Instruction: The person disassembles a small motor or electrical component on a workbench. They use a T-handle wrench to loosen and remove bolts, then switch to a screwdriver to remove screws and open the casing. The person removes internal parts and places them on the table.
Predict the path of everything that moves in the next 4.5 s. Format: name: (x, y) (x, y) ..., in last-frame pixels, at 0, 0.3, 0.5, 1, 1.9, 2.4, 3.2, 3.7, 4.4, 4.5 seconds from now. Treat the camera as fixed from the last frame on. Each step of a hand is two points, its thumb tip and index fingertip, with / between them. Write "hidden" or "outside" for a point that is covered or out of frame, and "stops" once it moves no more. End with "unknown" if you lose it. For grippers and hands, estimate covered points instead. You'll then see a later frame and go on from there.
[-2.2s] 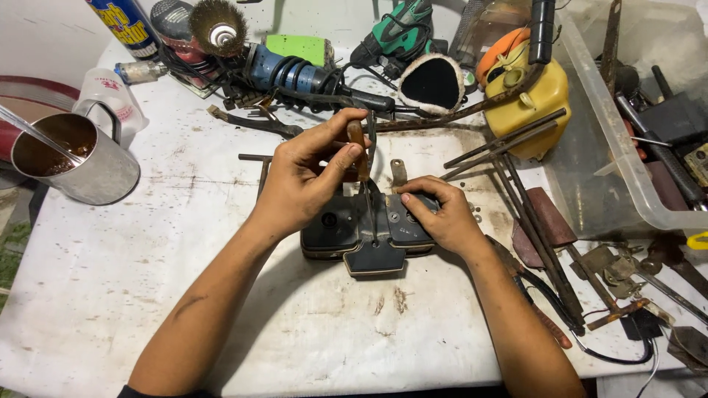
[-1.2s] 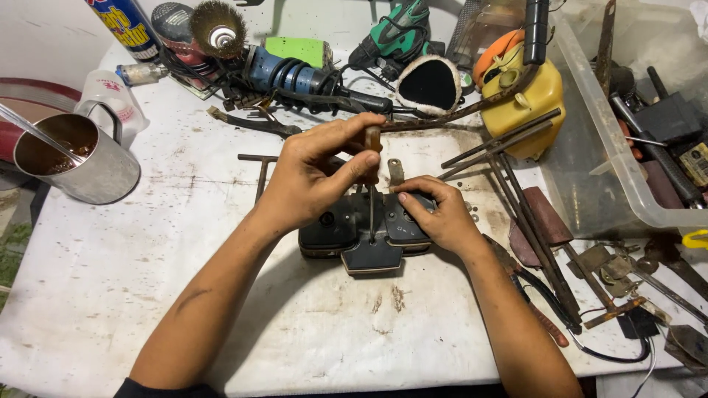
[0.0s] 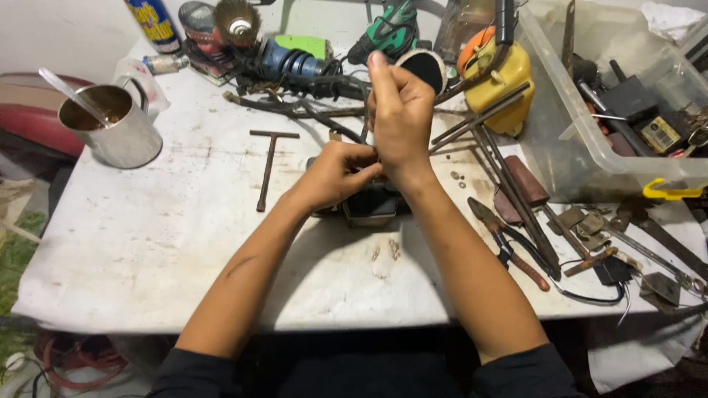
amber-handled screwdriver: (384, 127) (376, 127) (377, 129) (382, 133) (381, 138) (384, 144) (379, 142) (368, 142) (377, 137) (378, 136)
left hand: (379, 167)/(371, 176) (381, 180)/(362, 192) (379, 178)/(372, 190) (378, 179)/(382, 170) (378, 183)/(381, 181) (381, 184)/(378, 182) (374, 183)/(375, 190) (365, 186)/(380, 182) (374, 184)/(376, 189) (374, 184)/(376, 189)
right hand: (375, 56)/(387, 110) (378, 56)/(370, 108) (384, 58)/(384, 111) (377, 58)/(386, 106) (388, 71)/(389, 115) (384, 75)/(396, 117) (355, 72)/(370, 113) (351, 78)/(366, 127) (381, 62)/(383, 116) (387, 63)/(388, 116)

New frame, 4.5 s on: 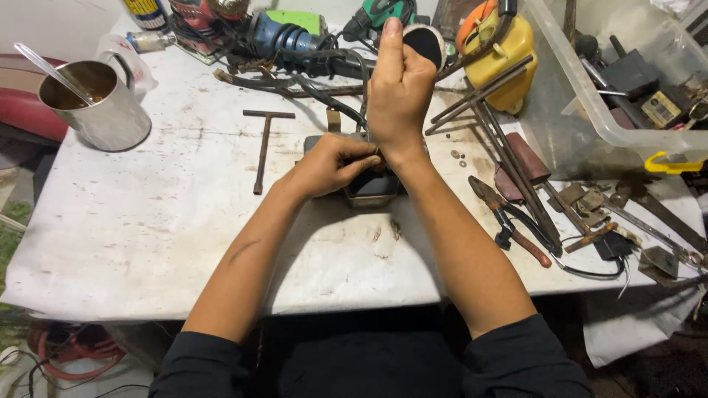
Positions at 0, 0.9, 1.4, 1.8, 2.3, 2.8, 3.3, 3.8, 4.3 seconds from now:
amber-handled screwdriver: (384, 106) (390, 111) (388, 118) (391, 121) (391, 121) (385, 121) (391, 115) (391, 112) (384, 114)
right hand: (394, 24)/(393, 84) (399, 34)/(395, 88) (396, 40)/(390, 86) (407, 49)/(398, 90) (396, 46)/(400, 89) (387, 50)/(396, 92) (396, 15)/(407, 62) (394, 13)/(405, 68) (378, 21)/(399, 69)

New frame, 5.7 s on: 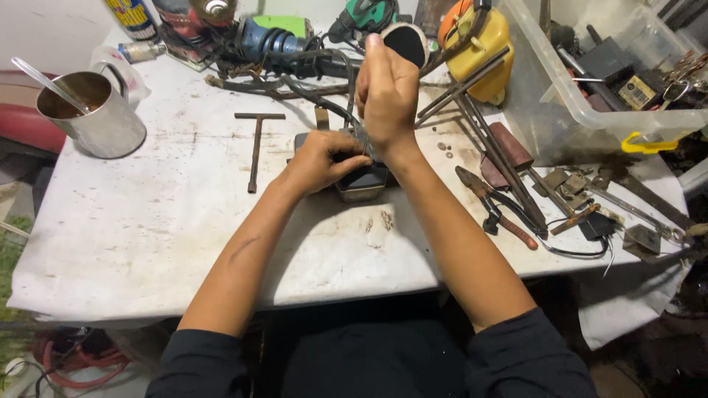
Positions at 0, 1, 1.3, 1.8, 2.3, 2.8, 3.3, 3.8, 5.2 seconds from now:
amber-handled screwdriver: (374, 113) (373, 106) (375, 113) (376, 110) (372, 108) (359, 109) (367, 111) (363, 108) (362, 115)
right hand: (373, 40)/(367, 92) (364, 30)/(382, 80) (373, 47)/(383, 83) (376, 44)/(382, 83) (369, 37)/(370, 78) (341, 32)/(353, 80) (363, 44)/(359, 76) (338, 25)/(353, 74) (368, 48)/(370, 89)

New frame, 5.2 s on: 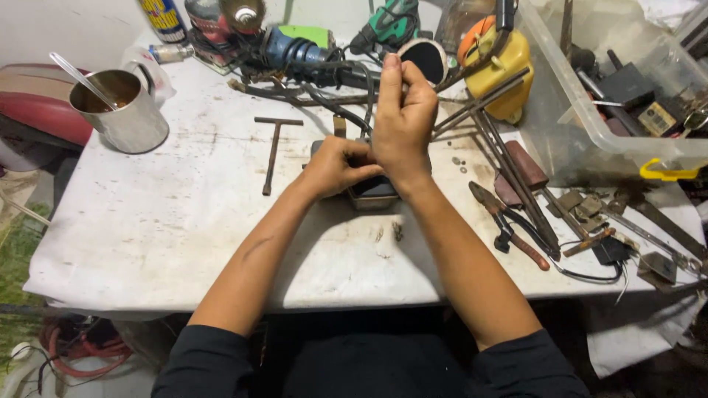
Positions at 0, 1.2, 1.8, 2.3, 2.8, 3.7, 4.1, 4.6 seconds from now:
amber-handled screwdriver: (383, 124) (387, 114) (387, 110) (384, 119) (390, 117) (391, 115) (398, 126) (384, 119)
left hand: (383, 170)/(372, 171) (384, 163)/(380, 164) (366, 93)/(379, 50) (400, 104)/(414, 80) (416, 94)/(415, 73) (422, 86)/(420, 60) (416, 112)/(431, 82) (406, 90)/(389, 75)
right hand: (393, 60)/(391, 99) (403, 42)/(366, 82) (373, 158)/(375, 156) (371, 166)/(373, 157) stops

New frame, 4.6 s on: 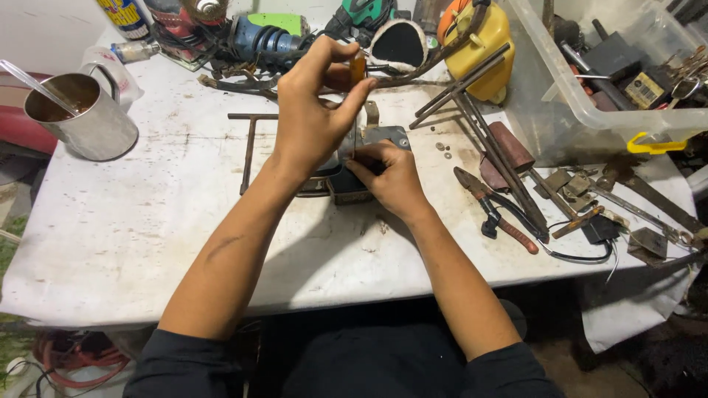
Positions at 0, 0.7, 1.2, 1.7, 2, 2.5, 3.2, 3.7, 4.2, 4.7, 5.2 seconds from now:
left hand: (373, 78)/(353, 63) (377, 83)/(394, 62) (381, 77)/(382, 54) (377, 91)/(374, 58) (387, 97)/(396, 62) (388, 95)/(383, 56) (375, 83)/(387, 74) (372, 80)/(381, 55) (387, 94)/(385, 81) (380, 87)/(391, 68) (375, 94)/(383, 66)
right hand: (347, 163)/(349, 154) (358, 114)/(361, 124) (361, 122)/(365, 130) (355, 117)/(347, 124) (368, 124)/(373, 132) (368, 123)/(367, 132) (361, 105)/(377, 128) (365, 97)/(363, 104) (368, 117)/(363, 117) (329, 113)/(360, 75) (366, 87)/(357, 86)

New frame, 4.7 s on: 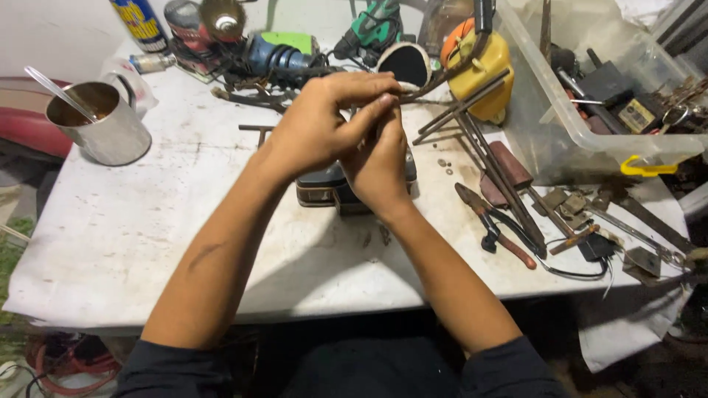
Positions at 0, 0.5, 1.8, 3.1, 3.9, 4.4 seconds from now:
left hand: (390, 104)/(400, 87) (384, 110)/(392, 84) (380, 110)/(390, 85) (403, 109)/(395, 93) (388, 109)/(372, 87) (385, 107)/(393, 86)
right hand: (339, 126)/(370, 92) (374, 103)/(366, 102) (366, 59)/(378, 45) (374, 124)/(376, 133) (377, 133)/(353, 125) (371, 127)/(366, 137)

